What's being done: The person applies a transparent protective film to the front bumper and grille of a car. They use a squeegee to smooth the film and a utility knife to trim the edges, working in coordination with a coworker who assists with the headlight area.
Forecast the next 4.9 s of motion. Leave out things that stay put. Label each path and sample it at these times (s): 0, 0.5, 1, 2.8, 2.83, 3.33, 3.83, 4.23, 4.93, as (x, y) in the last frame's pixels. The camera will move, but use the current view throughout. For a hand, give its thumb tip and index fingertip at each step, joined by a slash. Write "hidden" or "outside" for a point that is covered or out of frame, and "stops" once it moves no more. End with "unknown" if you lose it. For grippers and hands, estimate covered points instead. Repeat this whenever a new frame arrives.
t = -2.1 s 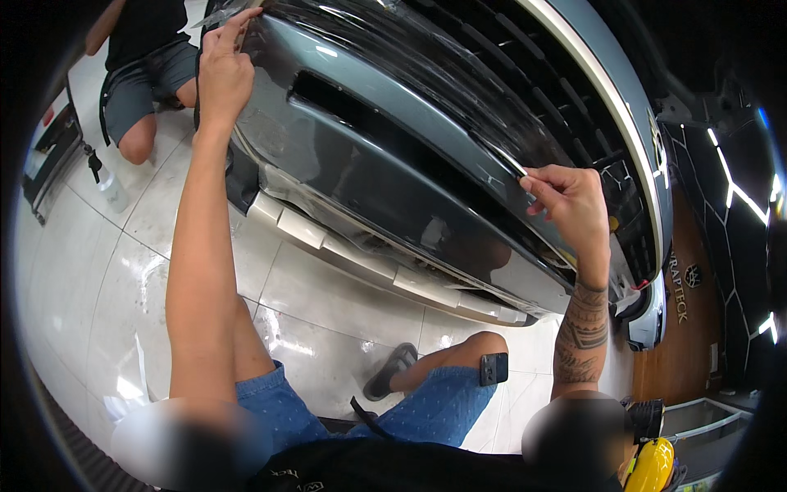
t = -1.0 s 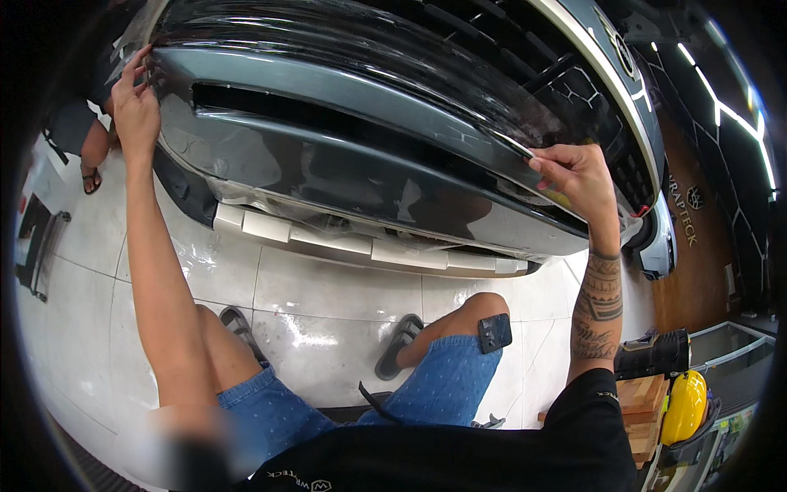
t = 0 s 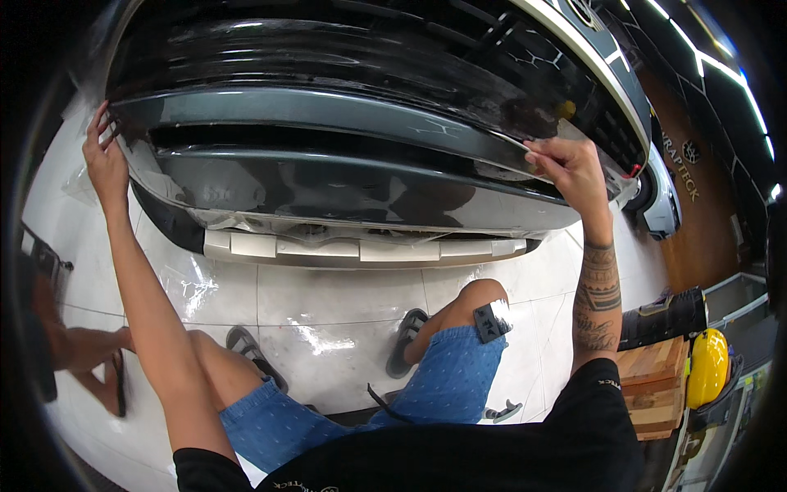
slim metal utility knife: (514, 143) (517, 140) (537, 147) (569, 162) (569, 162) (567, 165) (579, 161) hidden hidden
transparent protective film: (320, 61) (344, 67) (352, 68) (396, 70) (396, 70) (414, 78) (414, 78) (330, 78) (294, 54)
left hand: (107, 139)/(105, 101) (106, 137)/(105, 101) (104, 139)/(101, 102) (101, 138)/(97, 108) (101, 138)/(97, 108) (147, 113)/(143, 81) (523, 137)/(562, 114) (169, 128)/(160, 116) (143, 95)/(108, 101)
right hand: (530, 156)/(528, 147) (528, 150)/(530, 146) (548, 157)/(548, 154) (579, 173)/(577, 172) (579, 173)/(578, 172) (577, 172)/(576, 169) (590, 170)/(592, 170) (591, 126)/(577, 120) (135, 80)/(138, 67)

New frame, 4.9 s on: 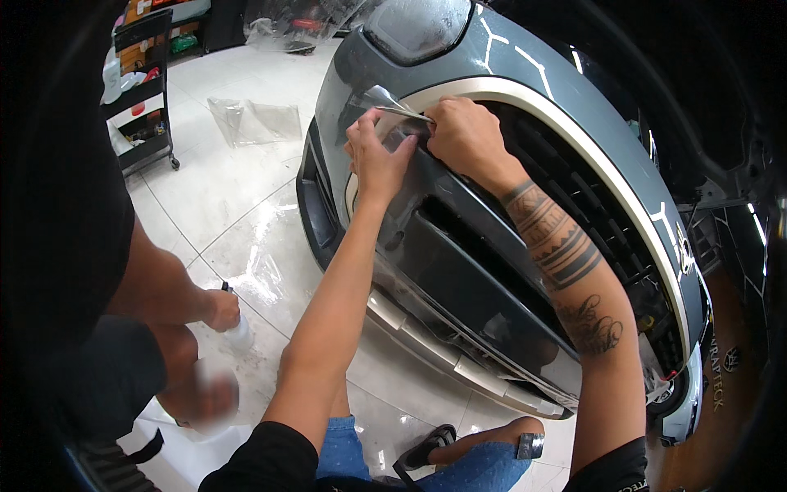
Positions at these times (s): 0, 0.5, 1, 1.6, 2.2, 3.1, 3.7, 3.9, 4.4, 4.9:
slim metal utility knife: hidden hidden hidden hidden hidden (563, 457) (551, 473) (537, 480) (506, 448) (579, 487)
transparent protective film: (516, 203) (509, 193) (516, 173) (631, 225) (660, 304) (616, 258) (660, 312) stops
left hand: (413, 142)/(379, 112) (413, 138)/(372, 120) (408, 131)/(366, 120) (405, 142)/(376, 116) (699, 272)/(687, 275) (672, 181)/(667, 167) (676, 360)/(654, 355) (553, 461)/(546, 454) (504, 427)/(504, 432) outside
right hand: (432, 134)/(437, 124) (422, 129)/(430, 123) (446, 96)/(448, 95) (681, 114)/(681, 125) unknown

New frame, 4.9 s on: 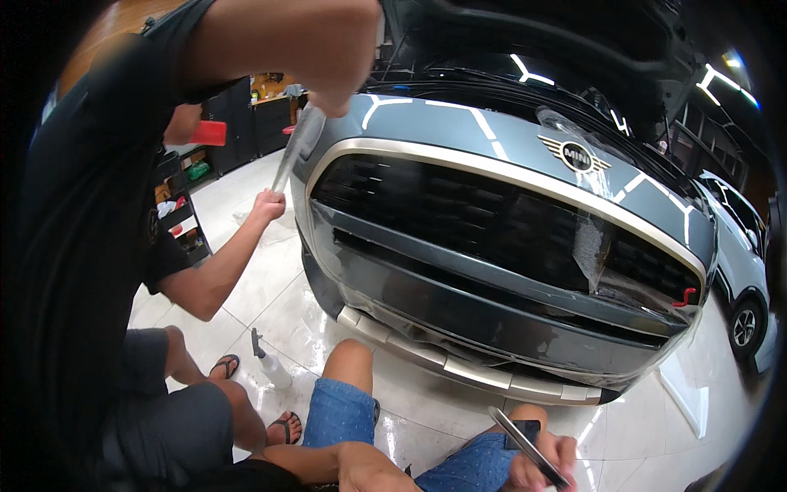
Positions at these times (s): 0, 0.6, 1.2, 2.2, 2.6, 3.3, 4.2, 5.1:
black squeegee card: (523, 433) (523, 433) (523, 433) (518, 426) (493, 417) (426, 400) (433, 361) (584, 322)
left hand: outside outside (363, 479)/(389, 471) (507, 460)/(526, 445) (498, 429)/(508, 418) (425, 408)/(427, 401) (437, 367)/(440, 334) (314, 199)/(313, 203)
right hand: (570, 487)/(570, 472) outside (432, 477)/(419, 454) outside outside outside (439, 368)/(443, 350) (582, 327)/(576, 306)

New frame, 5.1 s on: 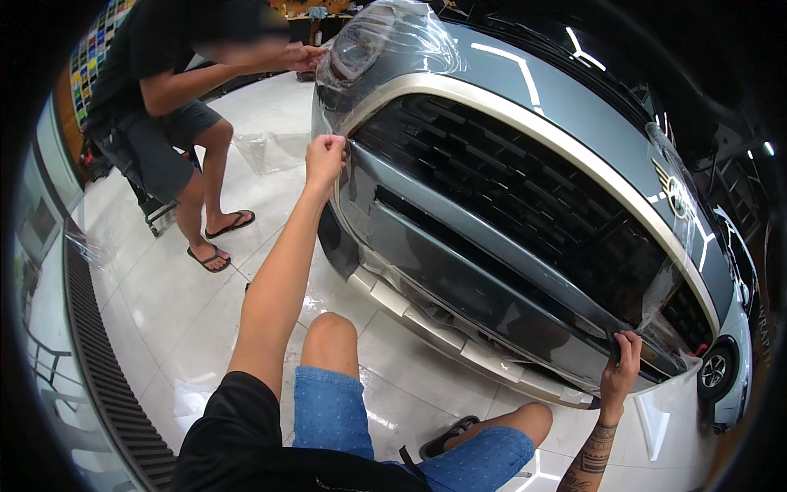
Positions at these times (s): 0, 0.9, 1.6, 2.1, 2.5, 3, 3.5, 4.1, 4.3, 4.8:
black squeegee card: (615, 348) (621, 353) (621, 342) (626, 333) (625, 343) (566, 289) (568, 295) (359, 159) (337, 143) (346, 135)
left hand: (347, 139)/(343, 143) (341, 94)/(337, 93) (323, 109)/(331, 88) (327, 114)/(324, 95) (329, 124)/(329, 109) (332, 119)/(331, 104) (332, 116)/(330, 103) (336, 150)/(351, 118) (348, 149)/(349, 130) (346, 122)/(346, 126)
right hand: (616, 356)/(619, 336) (625, 361)/(626, 341) (621, 350)/(622, 331) (626, 337)/(626, 322) (628, 351)/(627, 331) (573, 303)/(564, 280) (580, 305)/(569, 284) (382, 168)/(375, 161) (359, 150)/(356, 143) (362, 143)/(372, 138)

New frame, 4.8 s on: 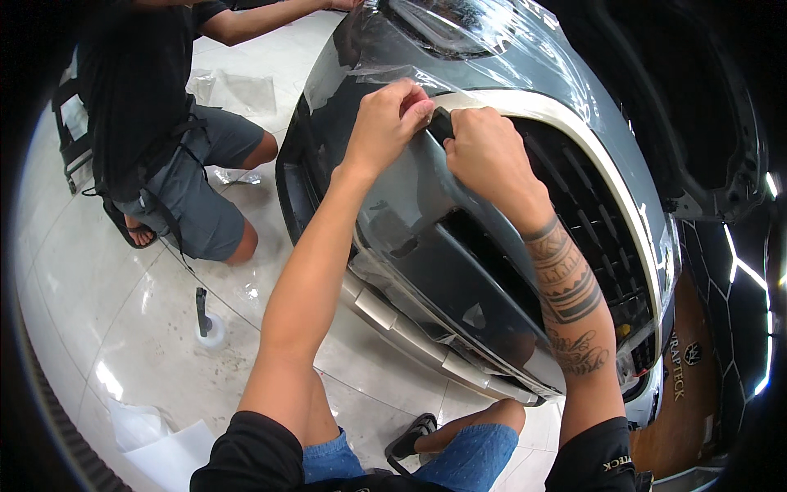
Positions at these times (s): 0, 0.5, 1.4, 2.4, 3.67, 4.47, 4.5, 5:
slim metal utility knife: hidden hidden hidden (544, 211) (380, 124) (394, 128) stops
black squeegee card: (441, 125) (524, 286) (511, 432) hidden hidden (515, 434) stops
left hand: (431, 103)/(422, 105) (409, 129)/(401, 115) (375, 137)/(378, 123) (509, 262)/(520, 233) (366, 134)/(358, 132) (374, 136)/(380, 126) (373, 135)/(380, 125) (375, 135)/(376, 132)
right hand: (451, 142)/(465, 142) (517, 304)/(535, 255) (549, 459)/(537, 454) (564, 273)/(562, 272) (436, 166)/(439, 140) stops

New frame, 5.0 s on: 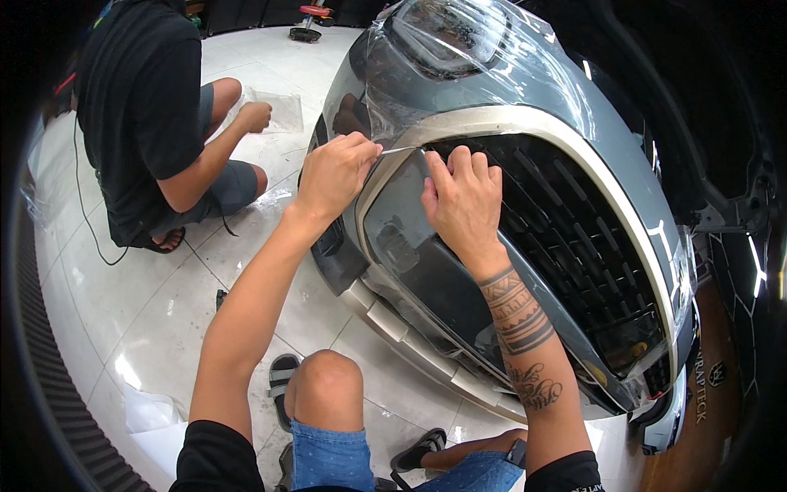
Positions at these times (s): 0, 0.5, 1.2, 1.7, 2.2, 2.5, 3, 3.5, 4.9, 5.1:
slim metal utility knife: (391, 151) (391, 158) (390, 166) (356, 179) (386, 174) (394, 194) (389, 192) (398, 184) (463, 457) (518, 478)
left hand: (375, 156)/(376, 153) (377, 167)/(376, 166) (375, 178)/(373, 171) (363, 171)/(358, 177) (398, 182)/(403, 168) (398, 209)/(409, 177) (404, 205)/(406, 168) (400, 198)/(401, 158) (466, 438)/(472, 433) outside/(497, 488)

